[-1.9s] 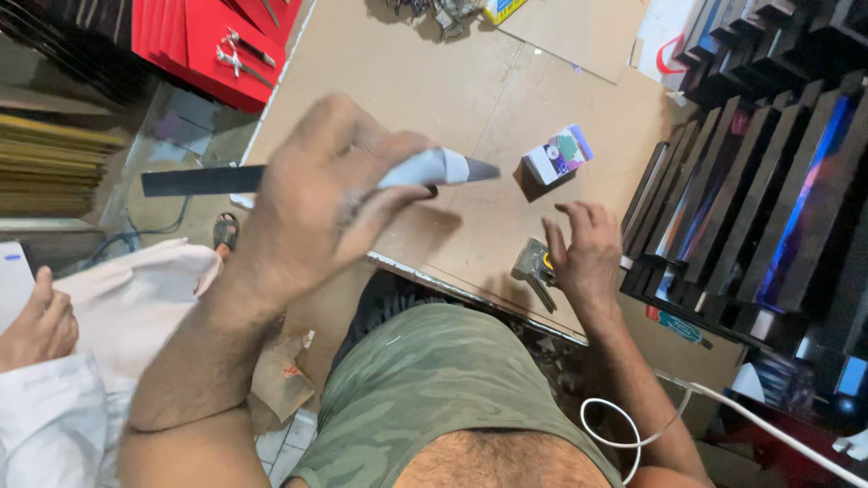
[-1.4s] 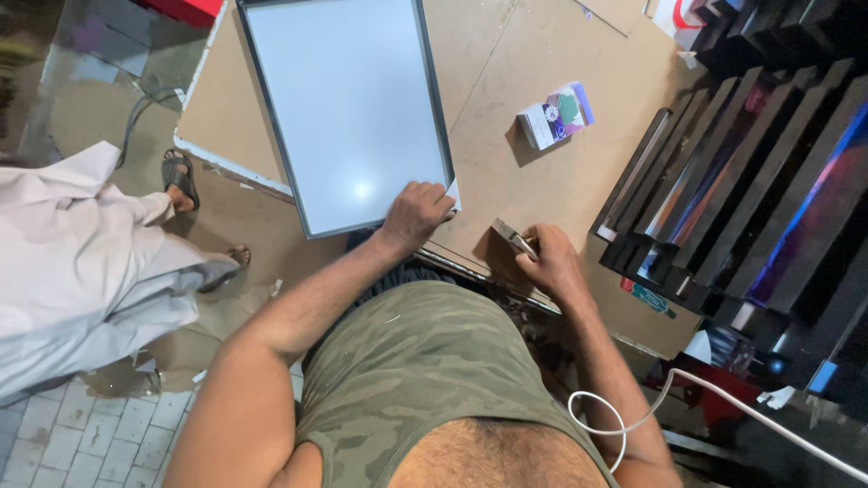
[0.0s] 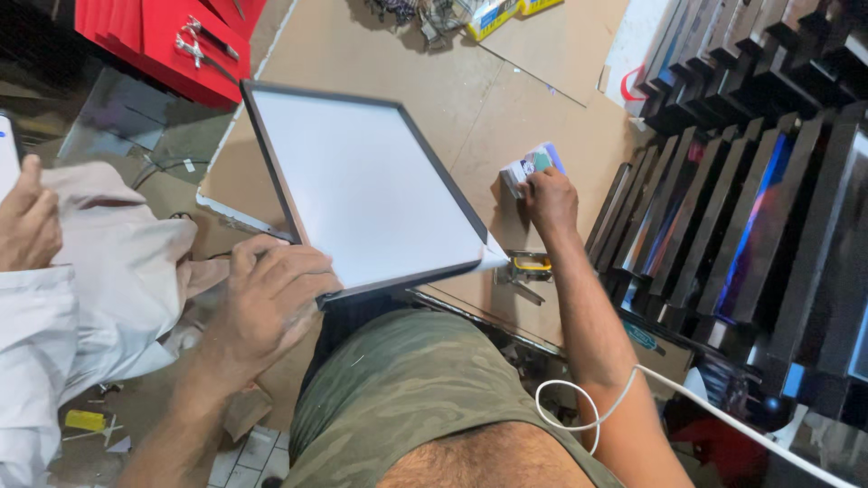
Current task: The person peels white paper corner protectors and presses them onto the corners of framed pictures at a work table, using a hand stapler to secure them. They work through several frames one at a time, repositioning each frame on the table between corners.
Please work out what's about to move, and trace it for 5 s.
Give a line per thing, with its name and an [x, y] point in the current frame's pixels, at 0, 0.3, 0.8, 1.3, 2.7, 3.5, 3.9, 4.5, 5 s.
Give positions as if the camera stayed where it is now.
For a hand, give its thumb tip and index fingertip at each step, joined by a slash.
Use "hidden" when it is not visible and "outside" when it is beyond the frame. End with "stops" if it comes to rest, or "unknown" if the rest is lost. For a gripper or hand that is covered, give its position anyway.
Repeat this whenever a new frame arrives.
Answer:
black-framed picture of Kaaba and clock tower: [364, 190] [327, 263] [235, 179] [223, 178] [315, 156] [324, 161] [317, 163] [307, 171] [253, 197]
metal staple gun with yellow grip: [526, 270] [526, 270] [526, 270] [526, 270] [479, 265] [445, 240] [441, 248] [486, 272] [486, 272]
white paper corner protector: [494, 253] [470, 288] hidden hidden [399, 96] [409, 99] [400, 103] [375, 103] hidden
white paper corner protector: hidden [526, 148] [417, 155] [399, 145] [417, 216] [424, 217] [416, 224] [426, 218] [383, 215]
left hand: [312, 309]/[327, 289] [339, 292]/[336, 263] [386, 170]/[354, 102] [369, 184]/[351, 150] [418, 231]/[411, 222] [426, 232]/[425, 219] [407, 247]/[417, 219] [232, 251]/[237, 243] [297, 180]/[266, 113]
right hand: [519, 178]/[523, 177] [548, 148]/[552, 151] [464, 167]/[484, 147] [434, 173]/[454, 157] [466, 273]/[475, 261] [434, 246]/[439, 241] [430, 251]/[446, 251] [472, 174]/[488, 167] [545, 116]/[546, 119]

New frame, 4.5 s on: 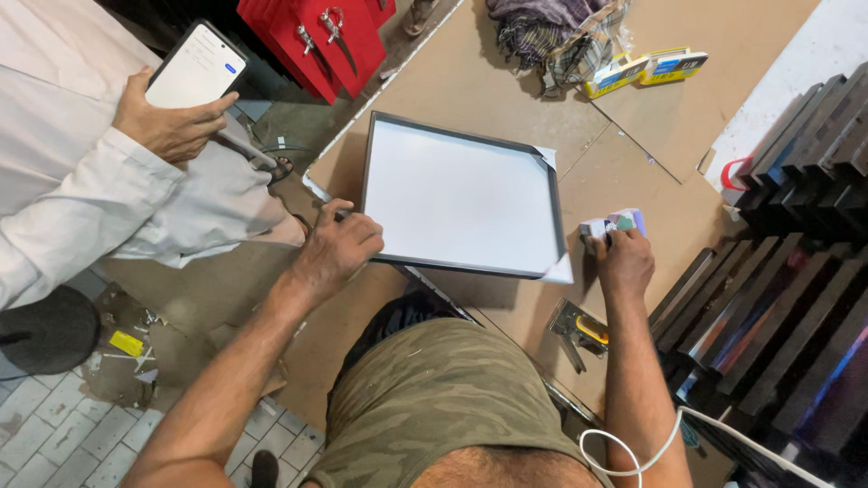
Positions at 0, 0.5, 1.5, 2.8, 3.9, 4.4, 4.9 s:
black-framed picture of Kaaba and clock tower: [461, 197] [498, 241] [490, 254] [462, 196] [463, 196] [511, 323] [508, 268]
metal staple gun with yellow grip: [580, 331] [580, 331] [580, 331] [573, 337] [599, 336] [595, 354] [595, 354]
white paper corner protector: [547, 156] hidden hidden [415, 111] [420, 112] [398, 227] [381, 220]
white paper corner protector: [559, 271] [617, 294] hidden [532, 125] [538, 126] [514, 274] hidden
white paper corner protector: hidden [693, 202] [632, 264] [521, 284] [522, 288] [640, 400] hidden
left hand: [374, 247]/[383, 242] [534, 234]/[548, 181] [604, 294]/[618, 269] [525, 299]/[521, 289] [417, 289]/[424, 270] [473, 367]/[503, 350] [608, 310]/[623, 243]
right hand: [590, 234]/[608, 232] [717, 217]/[714, 218] [626, 294]/[660, 280] [563, 347]/[571, 337] [579, 291]/[607, 291] [640, 238]/[645, 245] [672, 302]/[697, 302]

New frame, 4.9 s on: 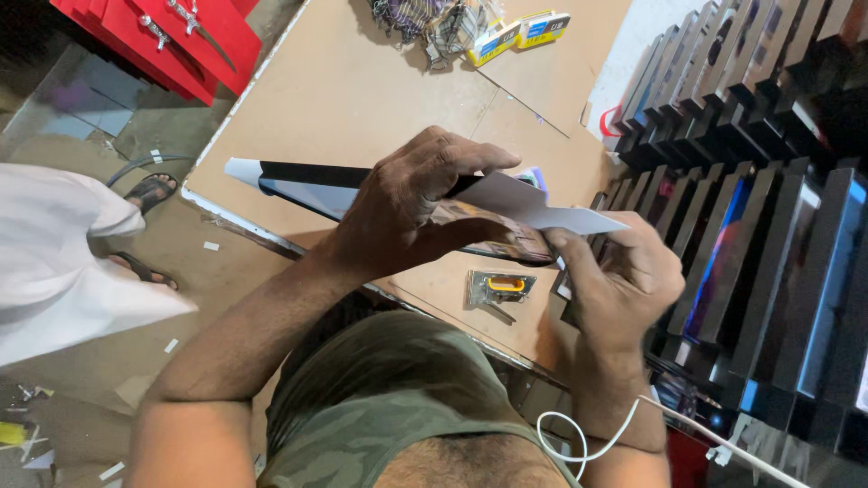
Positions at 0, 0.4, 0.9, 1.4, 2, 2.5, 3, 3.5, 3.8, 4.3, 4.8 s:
black-framed picture of Kaaba and clock tower: [400, 207] [379, 206] [383, 214] [368, 169] [361, 176] [359, 174] [411, 263] outside outside outside [734, 426]
metal staple gun with yellow grip: [499, 289] [499, 289] [499, 289] [497, 288] [463, 275] [459, 279] [520, 294] stops
white paper corner protector: [244, 171] [250, 173] [276, 168] [229, 173] [279, 227] [277, 226] [314, 250] outside [653, 446] [730, 436] [749, 377]
white paper corner protector: hidden hidden hidden [318, 113] [286, 98] [285, 94] hidden hidden hidden [613, 483] hidden
white paper corner protector: hidden hidden hidden [495, 151] [460, 133] [462, 131] [543, 283] [638, 466] outside outside outside
white paper corner protector: [536, 207] [536, 222] [515, 255] [495, 229] [453, 244] [453, 243] [510, 310] outside outside outside [828, 445]
left hand: [504, 233]/[503, 160] [512, 225]/[491, 188] [508, 274]/[536, 214] [484, 252]/[492, 224] [458, 259]/[459, 242] [446, 264]/[457, 240] [455, 311]/[461, 277] outside outside/[660, 467] outside/[677, 454] [747, 449]/[721, 411]
right hand: [562, 221]/[582, 216] [545, 230]/[563, 218] [543, 227]/[521, 227] [482, 302]/[501, 268] [461, 276]/[467, 276] [457, 274]/[471, 276] [517, 346]/[555, 308] outside outside outside [788, 467]/[790, 456]

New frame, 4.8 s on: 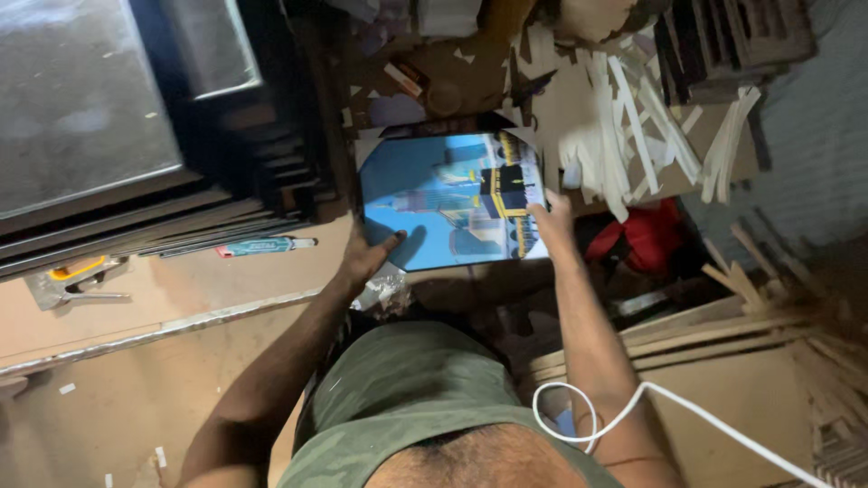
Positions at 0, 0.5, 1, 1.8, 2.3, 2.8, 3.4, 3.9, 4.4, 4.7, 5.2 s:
black-framed picture of Kaaba and clock tower: [452, 199] [448, 178] [447, 176] [433, 207] stops
black-framed picture of a red boat: [68, 102] [68, 102] [68, 102] outside outside outside outside outside outside outside outside
white paper corner protector: [366, 146] [355, 128] [348, 133] hidden hidden hidden hidden hidden hidden hidden hidden
white paper corner protector: [538, 249] [529, 233] [521, 217] hidden hidden hidden hidden hidden hidden hidden hidden
white paper corner protector: [523, 138] [503, 104] [493, 107] hidden hidden hidden hidden hidden hidden hidden hidden
left hand: [410, 228]/[381, 206] [392, 250]/[365, 186] [384, 243]/[365, 188] outside outside outside outside outside outside outside outside
right hand: [524, 196]/[528, 179] [496, 234]/[524, 172] [502, 226]/[512, 172] [151, 189]/[196, 136] outside outside outside outside outside outside outside

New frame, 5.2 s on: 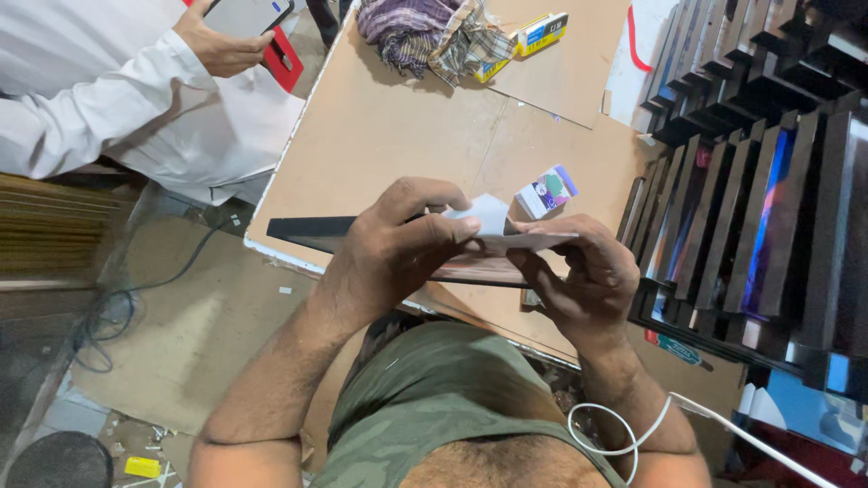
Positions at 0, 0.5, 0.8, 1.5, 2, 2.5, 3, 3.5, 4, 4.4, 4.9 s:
black-framed picture of a red boat: [407, 249] [413, 259] [435, 251] [369, 200] [364, 200] [365, 196] [356, 219] [389, 197] [381, 186] [394, 194] [408, 215]
metal staple gun with yellow grip: [533, 300] [527, 296] [524, 293] [515, 287] [473, 275] [509, 275] [525, 280] stops
white paper corner protector: [499, 225] [478, 272] [478, 227] [453, 254] [455, 258] [451, 258] [494, 252] [537, 210] [549, 231] [558, 246] [568, 262]
white paper corner protector: hidden hidden hidden hidden hidden hidden hidden [592, 94] [485, 138] [508, 152] [526, 205]
left hand: [464, 242]/[470, 223] [473, 290]/[489, 220] [466, 239]/[488, 195] [460, 265]/[454, 260] [460, 270]/[457, 255] [391, 301]/[378, 275] [335, 292]/[335, 263] [449, 175]/[435, 115] [461, 149]/[436, 90] [470, 176]/[464, 142] [509, 218]/[524, 176]
right hand: [513, 259]/[530, 233] [493, 240]/[482, 256] [524, 226]/[523, 240] [514, 300]/[516, 289] [466, 286]/[480, 285] [497, 275]/[523, 272] [522, 193]/[527, 189] [619, 130]/[623, 118] [521, 164]/[538, 149] [526, 181]/[536, 148] [530, 181]/[508, 193]

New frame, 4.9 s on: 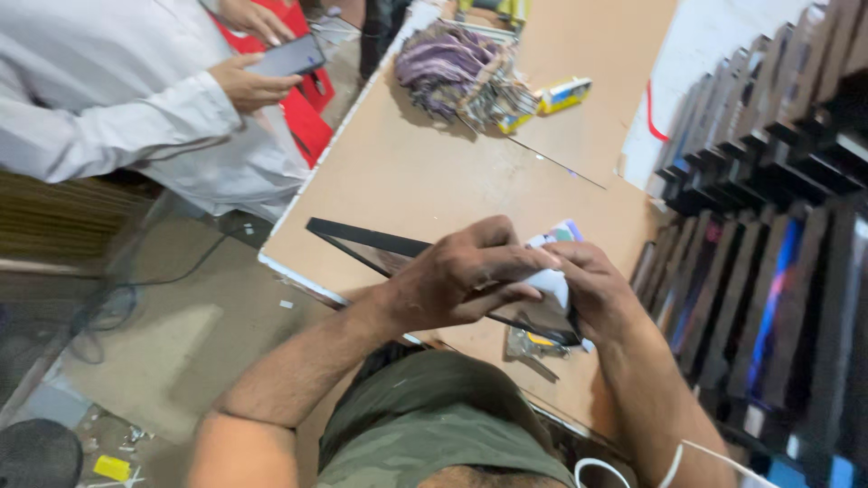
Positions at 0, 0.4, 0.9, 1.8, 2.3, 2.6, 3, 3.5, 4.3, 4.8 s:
black-framed picture of a red boat: [434, 275] [386, 251] [383, 253] [392, 257] [395, 255] [412, 262] [404, 301] [415, 284] [409, 295] [467, 337]
metal staple gun with yellow grip: [536, 344] [520, 339] [516, 354] [503, 332] [542, 341] [557, 348] stops
white paper corner protector: [586, 344] [489, 207] [459, 196] [472, 201] [473, 199] [484, 197] hidden hidden hidden hidden
white paper corner protector: [549, 282] [504, 290] [474, 305] [486, 307] [484, 306] [529, 292] [549, 328] [535, 315] hidden hidden
white paper corner protector: hidden hidden hidden hidden hidden hidden hidden [557, 249] [483, 296] [512, 332]
left hand: [535, 299]/[554, 262] [503, 314]/[497, 292] [471, 329]/[468, 314] [487, 320]/[489, 306] [356, 318]/[352, 303] [321, 346]/[336, 325] [405, 305]/[417, 261] [482, 295]/[469, 224] [460, 312]/[449, 289] [492, 345]/[509, 305]
right hand: [554, 255]/[530, 263] [513, 328]/[521, 312] [504, 364]/[514, 355] [487, 333]/[494, 323] [529, 321]/[556, 323] [538, 256]/[553, 255] [553, 251]/[560, 256] [591, 270]/[594, 263] [495, 321]/[512, 288] [527, 296]/[523, 311]

